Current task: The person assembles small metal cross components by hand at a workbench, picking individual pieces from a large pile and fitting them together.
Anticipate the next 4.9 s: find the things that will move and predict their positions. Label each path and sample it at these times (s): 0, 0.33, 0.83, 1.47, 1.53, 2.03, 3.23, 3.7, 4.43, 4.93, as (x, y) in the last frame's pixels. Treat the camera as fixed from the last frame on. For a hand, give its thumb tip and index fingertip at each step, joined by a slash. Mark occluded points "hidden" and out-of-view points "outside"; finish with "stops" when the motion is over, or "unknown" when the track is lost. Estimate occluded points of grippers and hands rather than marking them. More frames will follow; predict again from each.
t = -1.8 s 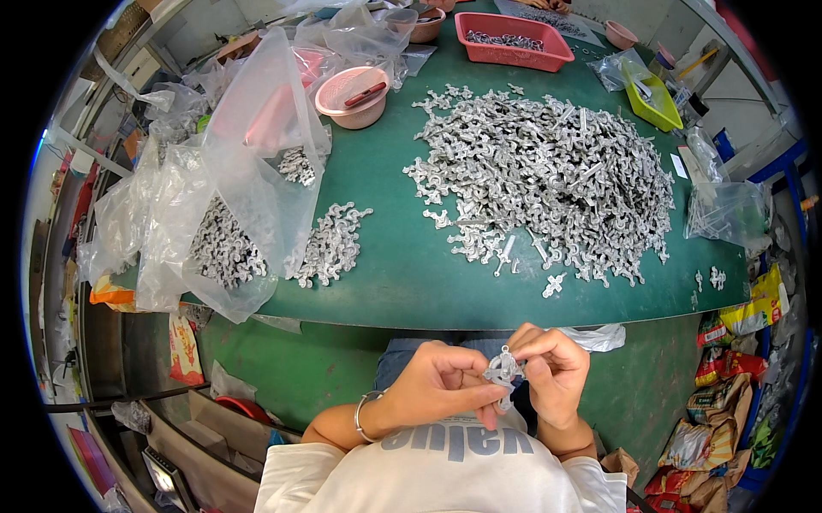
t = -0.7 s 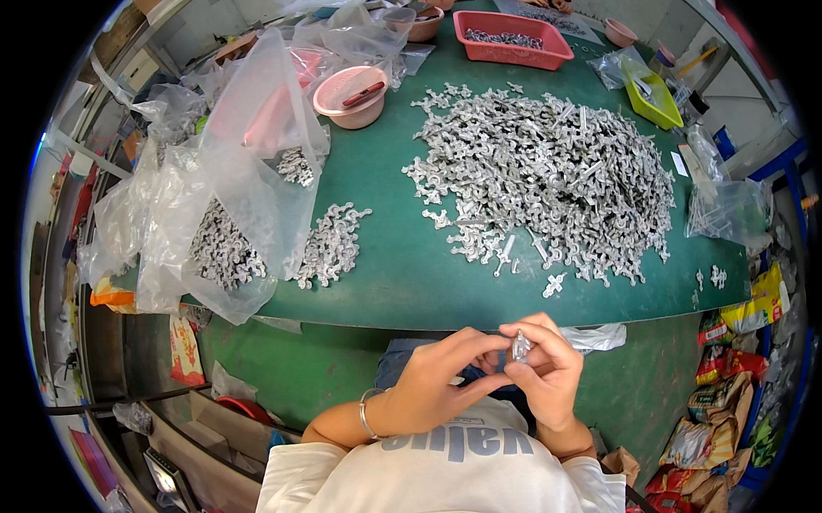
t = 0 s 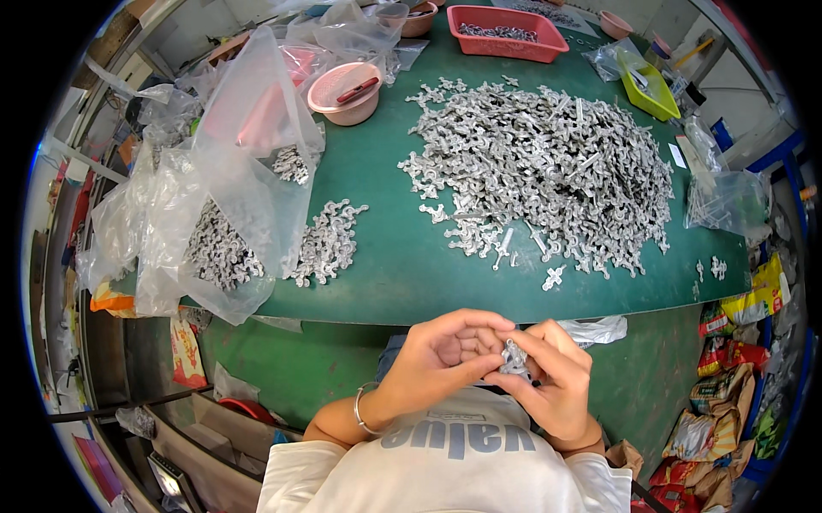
silver metal cross piece: (514, 359) (531, 289) (538, 295) (546, 304) (551, 311) (557, 338) hidden hidden (549, 324) (521, 316)
silver metal cross piece: hidden hidden (492, 226) (500, 302) (499, 302) (510, 324) (357, 235) hidden hidden hidden
silver metal cross piece: hidden hidden hidden hidden hidden hidden hidden hidden (493, 306) (455, 299)
left hand: (498, 360)/(510, 325) (472, 293)/(478, 278) (473, 294)/(479, 282) (479, 303)/(486, 280) (479, 307)/(486, 284) (480, 329)/(484, 320) (349, 246)/(354, 247) (368, 264)/(362, 250) (481, 326)/(483, 292) (429, 292)/(429, 280)
right hand: (496, 374)/(507, 330) (544, 266)/(522, 276) (512, 228)/(513, 229) (520, 294)/(504, 289) (519, 303)/(508, 285) (519, 333)/(519, 314) (519, 269)/(518, 263) (493, 251)/(503, 240) (520, 309)/(510, 299) (490, 305)/(490, 295)

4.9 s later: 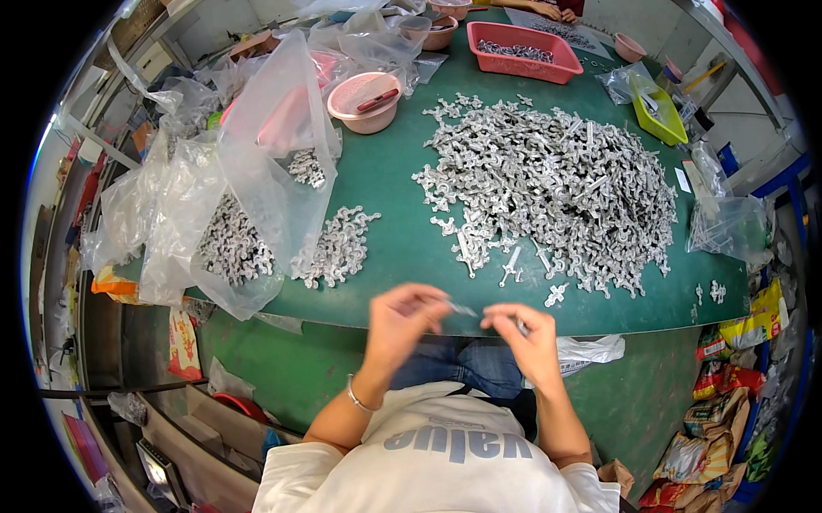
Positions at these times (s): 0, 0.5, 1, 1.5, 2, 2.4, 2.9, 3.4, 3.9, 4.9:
thin metal strip: (512, 263) (512, 263) (515, 268) (536, 279) (547, 289) (746, 264) hidden hidden hidden hidden
small metal fragment: hidden hidden hidden hidden hidden (504, 282) (504, 282) (504, 282) (508, 281) (461, 287)
left hand: (436, 301)/(436, 289) (343, 264)/(336, 251) (499, 295)/(495, 282) (502, 298)/(501, 292) (507, 316)/(514, 307) (488, 318)/(496, 313) (482, 318)/(490, 309) (486, 317)/(494, 308) (503, 288)/(505, 277) (457, 291)/(460, 283)
right hand: (494, 317)/(493, 308) (496, 272)/(499, 270) (532, 282)/(533, 280) (510, 290)/(503, 297) (514, 300)/(505, 306) (731, 279)/(724, 282) (760, 245)/(761, 242) (627, 277)/(628, 271) (552, 300)/(562, 286) (489, 275)/(499, 268)

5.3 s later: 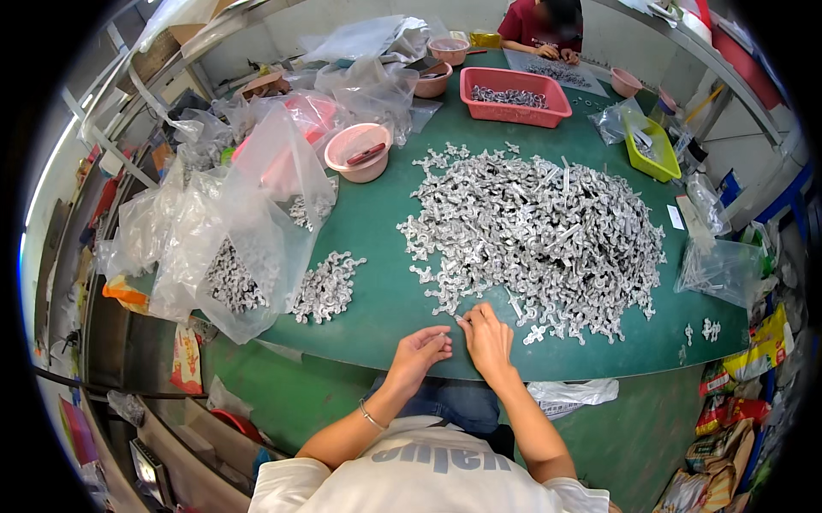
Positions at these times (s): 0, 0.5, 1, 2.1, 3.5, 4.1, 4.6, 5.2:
silver metal cross piece: hidden hidden hidden hidden (520, 388) (525, 411) (517, 392) (507, 373)
small metal fragment: (448, 333) (470, 286) hidden hidden hidden hidden hidden hidden
silver metal cross piece: hidden hidden hidden (468, 327) (478, 368) (483, 378) hidden hidden
left hand: (441, 338)/(448, 332) (470, 265)/(483, 267) (499, 238)/(505, 229) (443, 340)/(444, 312) (455, 363)/(464, 373) (461, 375)/(469, 380) (338, 287)/(332, 277) (419, 333)/(419, 307)
right hand: (463, 325)/(470, 323) (496, 335)/(495, 330) (502, 337)/(500, 334) (476, 327)/(470, 335) (491, 379)/(491, 375) (483, 402)/(495, 386) (465, 318)/(473, 305) (480, 333)/(471, 341)

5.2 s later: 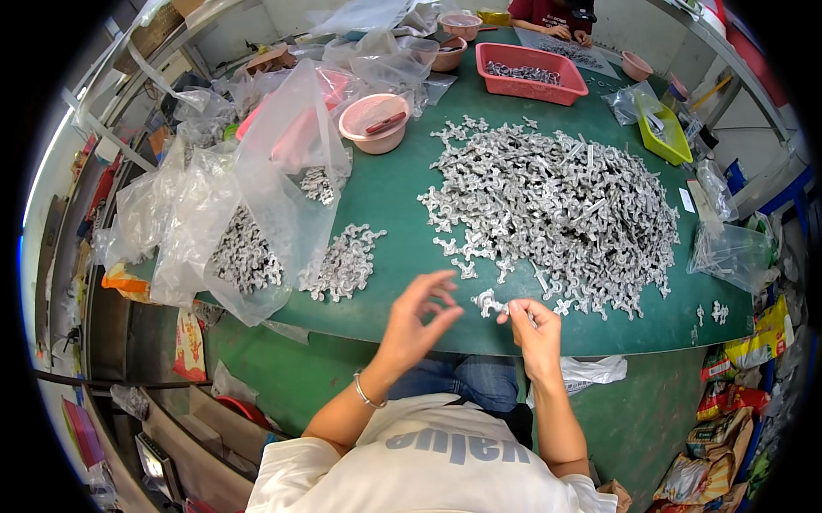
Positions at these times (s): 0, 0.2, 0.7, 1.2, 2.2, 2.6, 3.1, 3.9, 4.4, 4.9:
silver metal cross piece: (546, 347) (542, 341) hidden hidden (536, 352) hidden hidden hidden (528, 328) (538, 354)
silver metal cross piece: (488, 303) (495, 318) (473, 329) hidden hidden hidden hidden hidden hidden hidden
silver metal cross piece: (465, 268) (465, 268) (465, 268) (468, 273) (492, 340) (495, 346) (495, 345) hidden hidden hidden
silver metal cross piece: hidden hidden hidden hidden (507, 270) (507, 270) (507, 270) (484, 295) (485, 330) (491, 341)
left hand: (453, 306)/(453, 279) (478, 332)/(484, 305) (461, 328)/(461, 328) (339, 264)/(335, 267) (464, 337)/(472, 334) (464, 340)/(472, 347) (466, 339)/(474, 340) (407, 285)/(404, 267) (482, 344)/(486, 311) (478, 348)/(485, 318)
right hand: (513, 306)/(503, 314) (520, 323)/(509, 329) (498, 326)/(489, 335) (480, 282)/(486, 281) (510, 334)/(508, 333) (516, 333)/(507, 344) (516, 328)/(505, 335) (497, 276)/(497, 278) (502, 313)/(501, 311) (506, 345)/(508, 332)

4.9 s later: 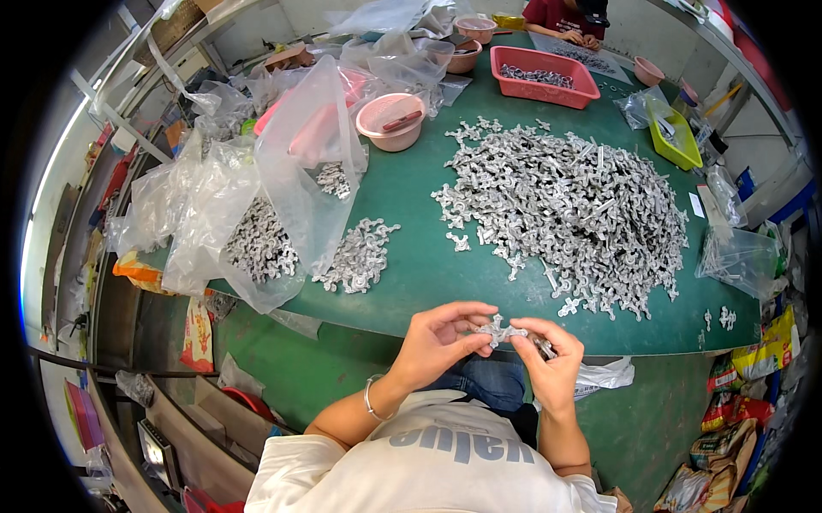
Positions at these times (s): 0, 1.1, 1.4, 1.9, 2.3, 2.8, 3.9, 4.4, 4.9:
silver metal cross piece: (545, 346) (519, 302) (518, 303) (516, 304) (535, 330) (536, 336) hidden (546, 332) (547, 343)
silver metal cross piece: (498, 331) (419, 266) hidden hidden hidden hidden hidden hidden hidden
silver metal cross piece: (459, 241) (459, 241) (459, 241) (473, 289) (487, 312) (493, 324) hidden hidden hidden
silver metal cross piece: hidden hidden hidden (514, 263) (514, 263) (514, 263) (506, 278) (501, 309) (503, 328)
left hand: (486, 339)/(493, 309) (419, 280)/(421, 269) (377, 265)/(377, 253) (457, 295)/(462, 274) (472, 321)/(477, 306) (466, 320)/(474, 328) (448, 287)/(446, 264) (488, 326)/(495, 293) (487, 328)/(491, 313)
right hand: (513, 337)/(515, 323) (492, 301)/(498, 285) (473, 255)/(479, 245) (494, 292)/(492, 293) (510, 314)/(506, 317) (512, 318)/(505, 322) (525, 286)/(523, 289) (524, 315)/(515, 322) (519, 326)/(513, 327)

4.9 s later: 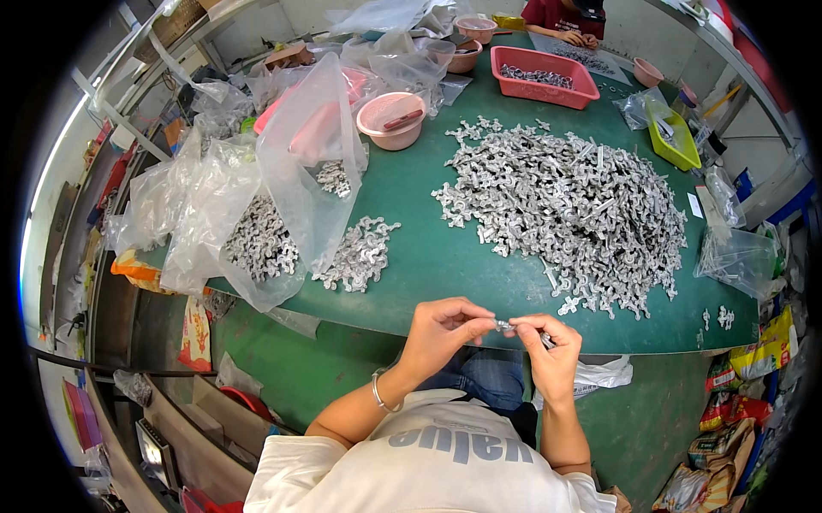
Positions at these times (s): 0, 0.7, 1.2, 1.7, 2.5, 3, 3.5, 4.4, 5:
silver metal cross piece: (547, 341) hidden hidden (542, 324) (542, 330) hidden hidden hidden hidden
silver metal cross piece: hidden hidden (508, 274) (499, 310) (500, 323) (510, 348) (511, 359) (519, 386) (536, 377)
left hand: (488, 326)/(492, 311) (359, 259)/(349, 248) (440, 284)/(440, 261) (477, 315)/(482, 305) (474, 317)/(481, 329) (486, 356)/(492, 360) (486, 372)/(491, 377) (499, 419)/(502, 411) (514, 410)/(519, 403)
right hand: (519, 324)/(514, 325) (534, 249)/(542, 240) (524, 278)/(527, 277) (514, 309)/(512, 304) (523, 315)/(514, 319) (530, 321)/(524, 335) (532, 330)/(527, 348) (526, 351)/(518, 365) (551, 346)/(539, 358)

